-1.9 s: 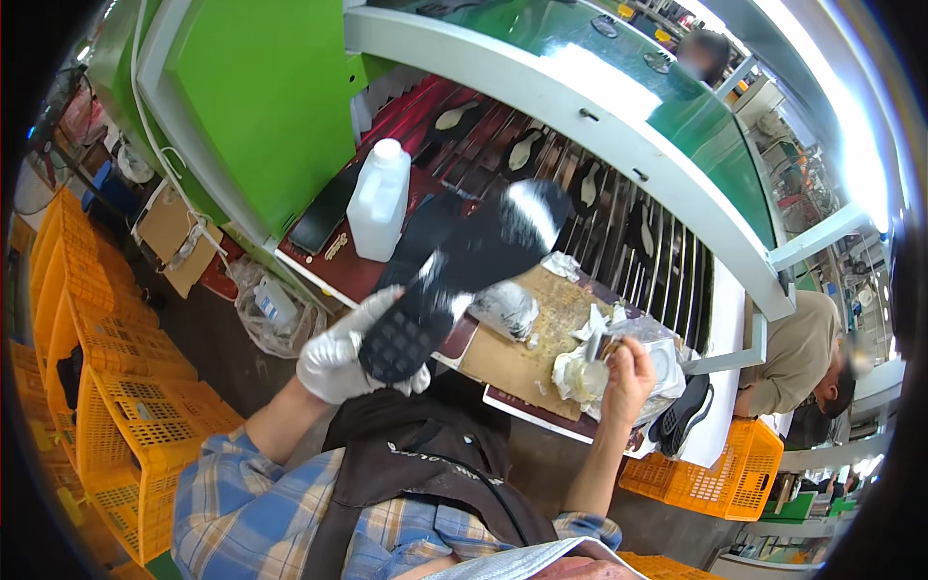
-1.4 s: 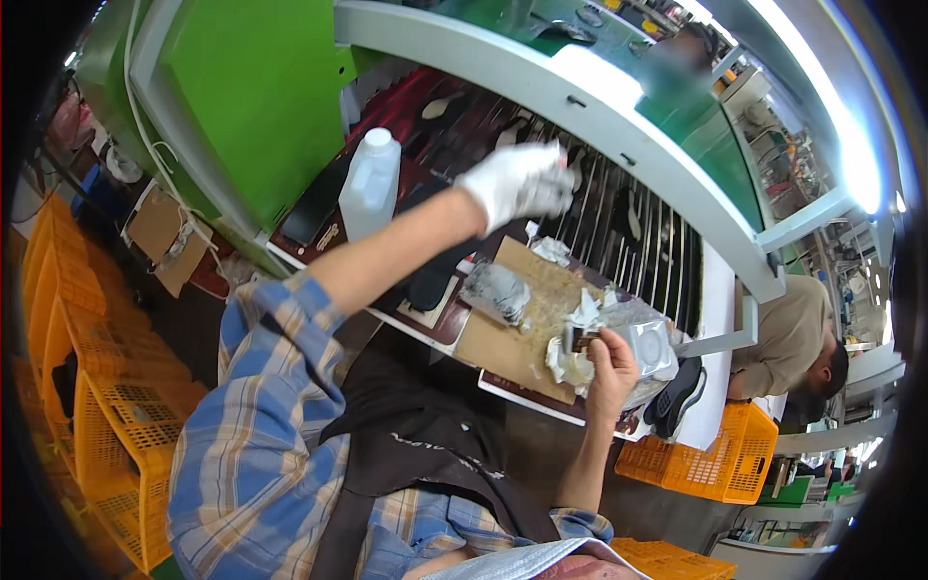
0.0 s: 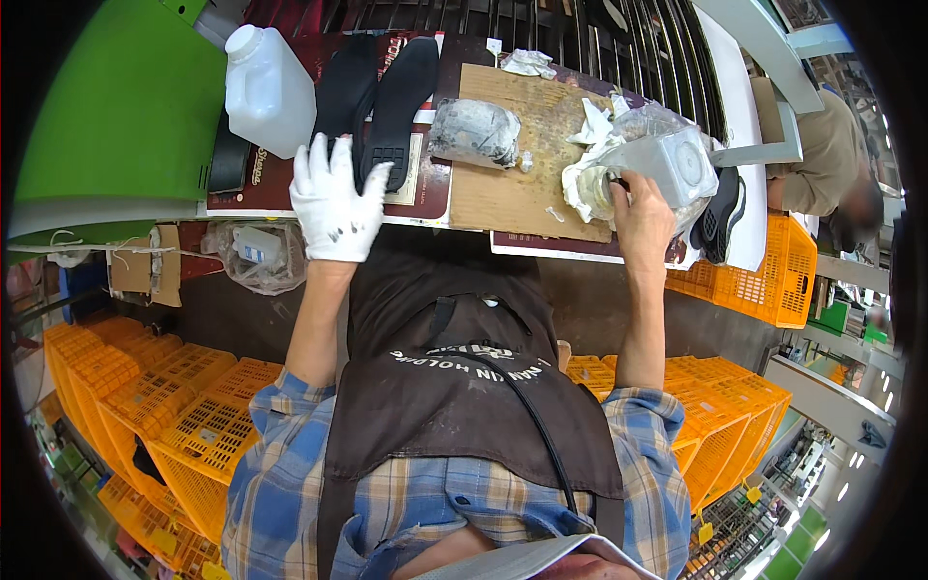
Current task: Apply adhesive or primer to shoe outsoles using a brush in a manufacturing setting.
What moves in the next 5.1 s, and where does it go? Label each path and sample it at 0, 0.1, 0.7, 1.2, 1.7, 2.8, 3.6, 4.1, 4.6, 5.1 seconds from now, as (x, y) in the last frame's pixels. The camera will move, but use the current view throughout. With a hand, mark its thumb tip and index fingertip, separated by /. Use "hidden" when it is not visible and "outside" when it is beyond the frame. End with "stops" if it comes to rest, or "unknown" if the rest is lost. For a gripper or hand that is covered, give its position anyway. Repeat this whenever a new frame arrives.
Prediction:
small glue brush: (615, 183) (615, 183) (631, 190) (618, 183) (525, 112) (533, 100) (477, 136) (465, 156) (470, 145) (504, 169)
black rubber outsole: (344, 99) (344, 99) (339, 105) (405, 119) (477, 172) (463, 173) (451, 192) (449, 197) (455, 181) (459, 171)
left hand: (381, 168)/(344, 137) (363, 165)/(325, 140) (328, 149)/(306, 142) (394, 196)/(389, 166) (480, 256)/(481, 215) (463, 260)/(464, 210) (449, 253)/(452, 203) (451, 241)/(458, 194) (462, 227)/(464, 189) (464, 227)/(470, 179)
right hand: (618, 184)/(625, 175) (618, 186)/(625, 177) (636, 199)/(645, 184) (627, 193)/(635, 181) (542, 128)/(546, 108) (548, 90)/(546, 82) (493, 112)/(483, 103) (466, 126)/(457, 118) (471, 136)/(463, 130) (532, 171)/(519, 157)

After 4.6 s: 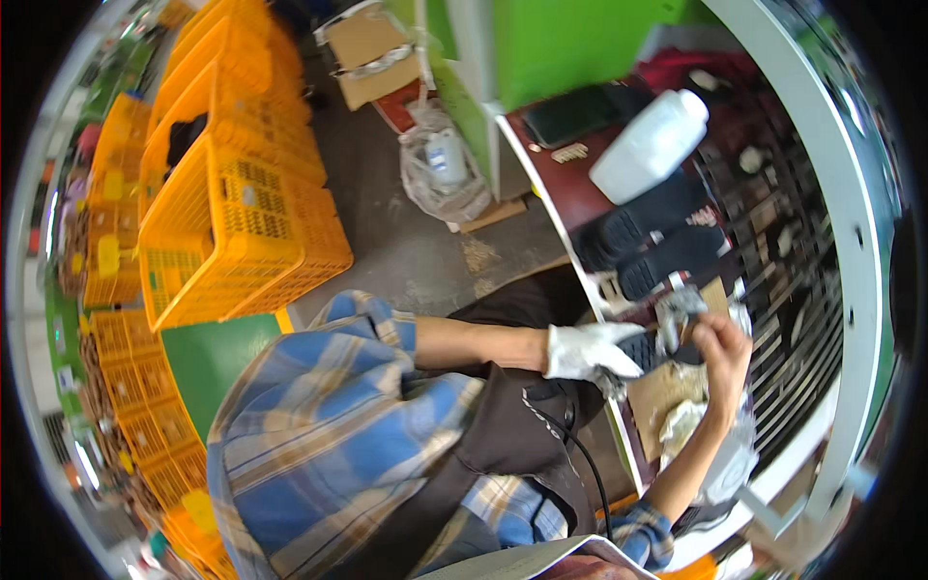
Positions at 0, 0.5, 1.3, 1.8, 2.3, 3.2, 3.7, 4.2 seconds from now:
small glue brush: (680, 331) (675, 364) (645, 376) (645, 386) (623, 382) (725, 357) (726, 338) (697, 326)
left hand: (636, 371)/(651, 348) (637, 371)/(659, 348) (635, 311)/(663, 336) (645, 344)/(665, 360) (631, 308)/(667, 367) (626, 342)/(646, 366) (612, 325)/(639, 333) (607, 312)/(637, 322)
right hand: (688, 329)/(687, 319) (683, 383)/(690, 370) (643, 399)/(655, 386) (628, 418)/(644, 408) (626, 398)/(643, 387) (732, 361)/(737, 358) (740, 341)/(746, 336) (731, 322)/(733, 313)

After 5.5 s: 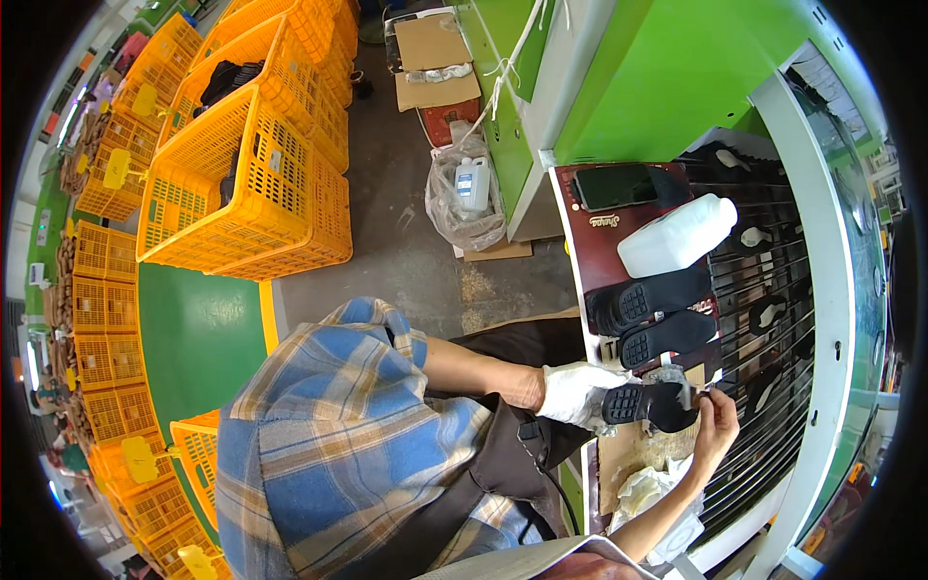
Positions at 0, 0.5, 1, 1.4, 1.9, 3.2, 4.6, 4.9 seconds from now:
small glue brush: (693, 396) (718, 401) (707, 416) (694, 411) (664, 418) (723, 493) (699, 531) (678, 503)
black rubber outsole: (650, 403) (645, 403) (648, 401) (650, 403) (650, 412) (646, 408) (831, 332) (872, 298)
left hand: (623, 379)/(639, 387) (611, 375)/(633, 379) (606, 364)/(627, 381) (609, 369)/(632, 385) (609, 398)/(633, 398) (602, 385)/(624, 393) (797, 297)/(812, 305) (858, 287)/(859, 306)
right hand: (697, 401)/(700, 393) (723, 402)/(727, 397) (711, 416)/(715, 414) (704, 416)/(708, 412) (677, 429)/(685, 425) (702, 515)/(708, 512) (686, 536)/(722, 528) (672, 509)/(710, 502)

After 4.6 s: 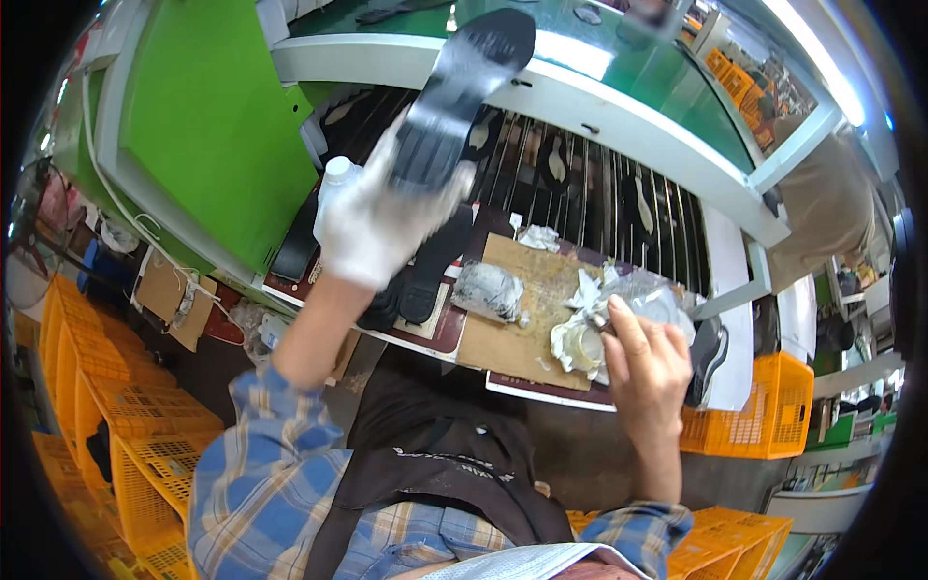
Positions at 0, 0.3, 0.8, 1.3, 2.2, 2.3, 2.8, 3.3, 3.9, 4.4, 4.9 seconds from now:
small glue brush: (603, 325) (583, 325) (584, 338) (595, 335) (609, 337) (599, 341) (596, 342) (596, 338) (598, 345) (541, 281) (519, 288)
black rubber outsole: (455, 99) (501, 19) (499, 23) hidden hidden hidden hidden hidden hidden hidden hidden
black rubber outsole: (434, 264) (434, 264) (434, 264) (434, 264) (434, 264) (434, 264) (434, 250) (433, 258) (486, 307) stops
left hand: (381, 144)/(421, 117) (478, 36)/(504, 39) (509, 63)/(500, 57) (514, 93)/(512, 83) (424, 318)/(425, 284) (426, 317)/(424, 285) (425, 307)/(410, 273) (419, 283)/(425, 272) (470, 362)/(471, 336) (472, 380)/(479, 340) (472, 378)/(478, 340)
right hand: (611, 337)/(610, 299) (592, 332)/(599, 291) (591, 344)/(603, 310) (603, 341)/(610, 321) (613, 343)/(621, 332) (599, 344)/(607, 335) (596, 345)/(604, 338) (598, 340)/(606, 335) (604, 351)/(612, 341) (555, 292)/(560, 277) (529, 284)/(531, 274)

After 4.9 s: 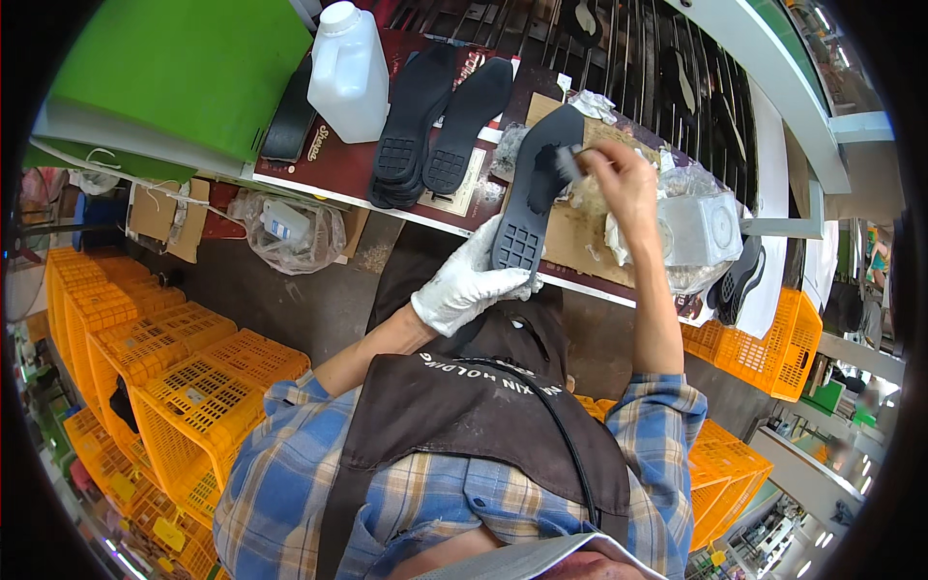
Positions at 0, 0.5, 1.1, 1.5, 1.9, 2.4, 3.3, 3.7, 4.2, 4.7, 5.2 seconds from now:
small glue brush: (574, 162) (569, 156) (592, 103) (551, 147) (548, 103) (522, 127) (501, 209) (539, 235) (528, 242) (522, 253) (509, 253)
black rubber outsole: (536, 191) (533, 194) (528, 189) (521, 195) (525, 189) (522, 194) (520, 204) (526, 184) (532, 189) (537, 186) (540, 183)
left hand: (522, 274)/(526, 223) (512, 272)/(515, 219) (501, 257)/(509, 205) (496, 254)/(507, 204) (496, 253)/(507, 205) (495, 252)/(508, 203) (508, 262)/(513, 207) (507, 255)/(512, 192) (449, 203)/(515, 194) (448, 198)/(532, 202) (446, 191)/(520, 199)
right hand: (587, 161)/(589, 148) (598, 138)/(595, 126) (600, 105)/(603, 92) (566, 121)/(561, 115) (552, 100)/(549, 92) (536, 120)/(529, 111) (511, 159)/(502, 144) (562, 219)/(554, 199) (556, 264)/(548, 245) (543, 260)/(542, 242) (527, 275)/(522, 258)

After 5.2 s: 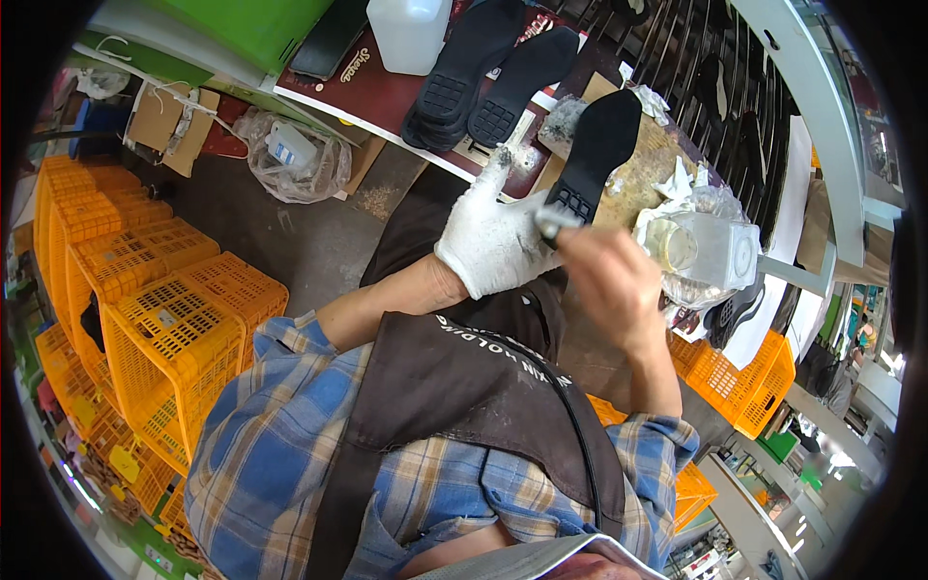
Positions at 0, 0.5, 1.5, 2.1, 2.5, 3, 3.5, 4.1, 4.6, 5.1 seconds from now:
small glue brush: (555, 226) (610, 154) (637, 94) (576, 138) (586, 92) (642, 94) (649, 118) (679, 170) (679, 241) (684, 248)
black rubber outsole: (592, 162) (589, 165) (574, 159) (562, 167) (567, 161) (570, 155) (578, 157) hidden hidden hidden
left hand: (496, 145)/(579, 174) (528, 184)/(571, 193) (500, 174)/(538, 160) (492, 172)/(533, 159) (492, 172)/(531, 159) (488, 165)/(529, 155) (505, 186)/(538, 151) unknown
right hand: (566, 253)/(570, 235) (637, 150)/(639, 140) (643, 94)/(641, 86) (592, 120)/(585, 108) (601, 90)/(596, 78) (651, 87)/(653, 80) (660, 117)/(665, 109) (697, 178)/(702, 170) (689, 246)/(696, 236) (694, 255)/(702, 245)

